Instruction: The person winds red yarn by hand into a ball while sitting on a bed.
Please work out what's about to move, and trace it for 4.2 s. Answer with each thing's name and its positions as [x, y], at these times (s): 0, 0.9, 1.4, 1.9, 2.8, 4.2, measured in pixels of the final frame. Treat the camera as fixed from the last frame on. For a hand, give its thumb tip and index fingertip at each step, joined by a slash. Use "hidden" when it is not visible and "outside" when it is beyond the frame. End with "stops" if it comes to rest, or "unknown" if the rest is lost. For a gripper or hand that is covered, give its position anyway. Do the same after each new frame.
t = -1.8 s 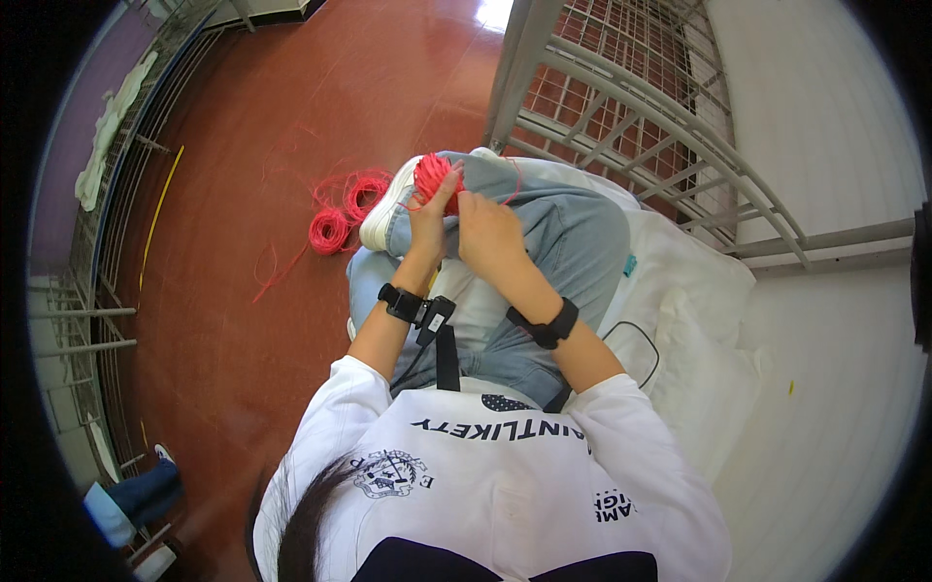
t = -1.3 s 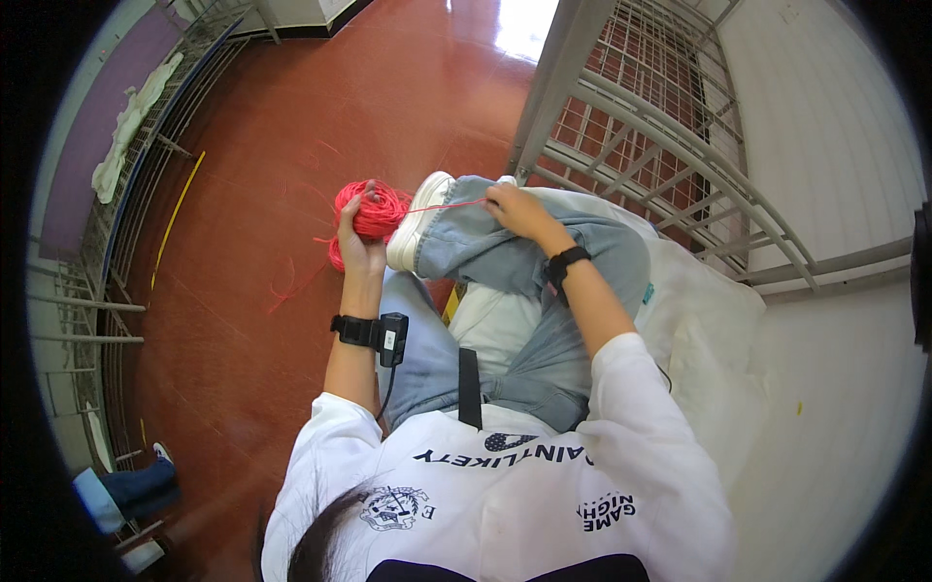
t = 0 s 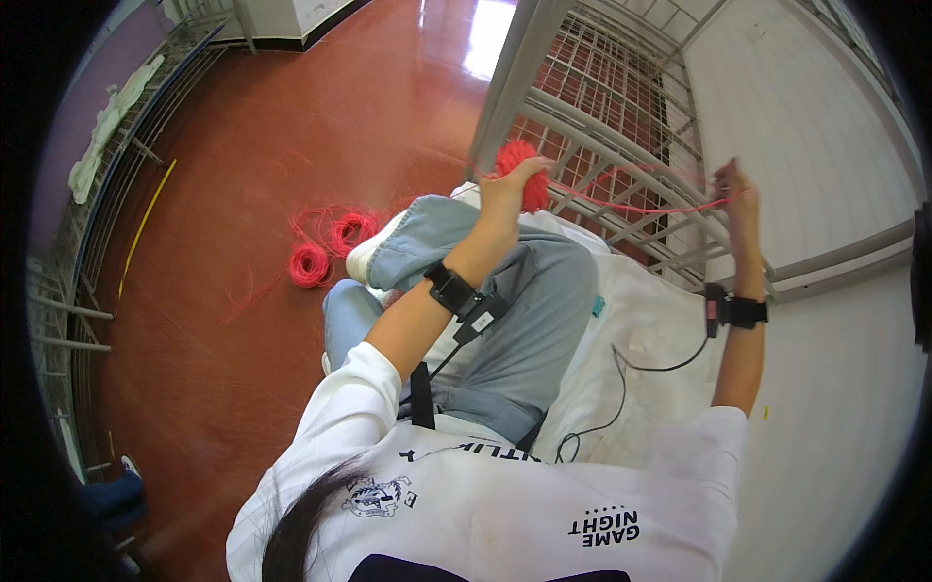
red yarn ball: [521, 175] [504, 183] [465, 204] [471, 223] [495, 263] [446, 231]
left hand: [544, 158]/[542, 161] [517, 173]/[520, 177] [489, 203]/[491, 197] [491, 219]/[492, 213] [508, 288]/[514, 264] [441, 213]/[460, 213]
right hand: [734, 162]/[719, 177] [684, 258]/[694, 238] [638, 305]/[653, 255] [505, 269]/[505, 264] [522, 245]/[535, 247] [467, 264]/[466, 260]

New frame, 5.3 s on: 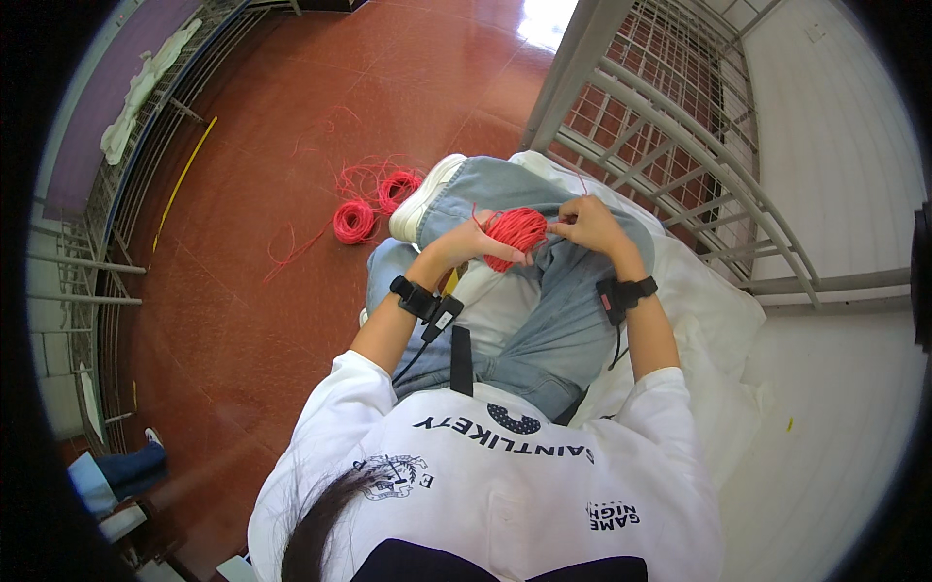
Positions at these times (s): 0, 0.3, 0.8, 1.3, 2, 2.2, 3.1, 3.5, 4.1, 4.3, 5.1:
red yarn ball: [515, 234] [523, 227] [521, 234] [510, 226] [467, 176] [479, 174] [472, 180] [481, 183] [470, 176] [457, 171] [415, 155]
left hand: [518, 257]/[525, 237] [528, 266]/[519, 244] [525, 270]/[516, 245] [518, 261]/[515, 237] [492, 195]/[489, 177] [497, 194]/[499, 188] [490, 196]/[493, 191] [505, 205]/[502, 194] [480, 167]/[486, 164] [442, 150]/[455, 141] [384, 138]/[407, 126]
right hand: [550, 228]/[564, 224] [552, 209]/[556, 210] [558, 203]/[560, 205] [541, 211]/[540, 216] [510, 192]/[507, 204] [512, 182]/[507, 200] [504, 198]/[506, 200] [514, 194]/[510, 193] [488, 214]/[494, 209] [502, 217]/[498, 214] [648, 66]/[646, 59]

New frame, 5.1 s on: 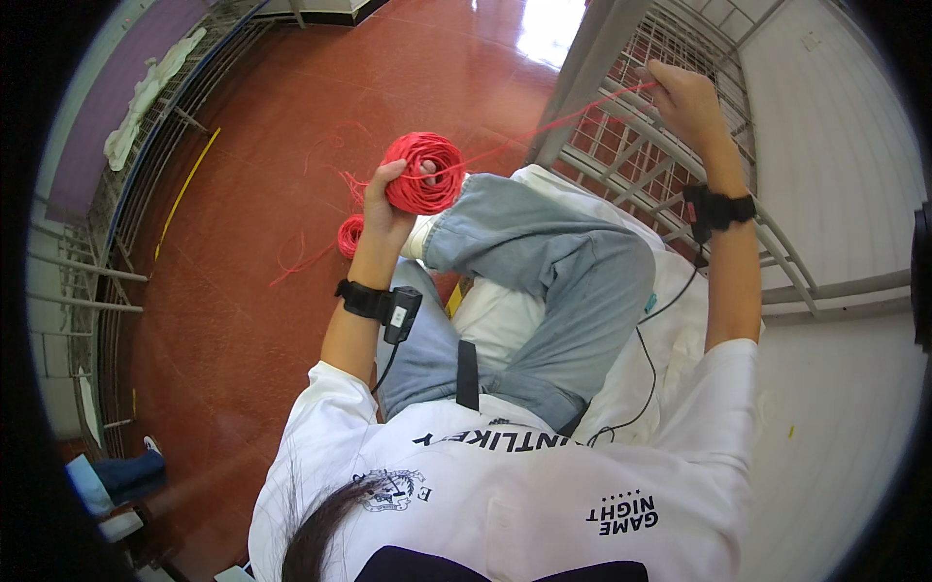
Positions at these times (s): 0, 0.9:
red yarn ball: [422, 172] [470, 175]
left hand: [392, 155]/[414, 143] [462, 156]/[470, 149]
right hand: [647, 84]/[645, 78] [749, 201]/[756, 197]

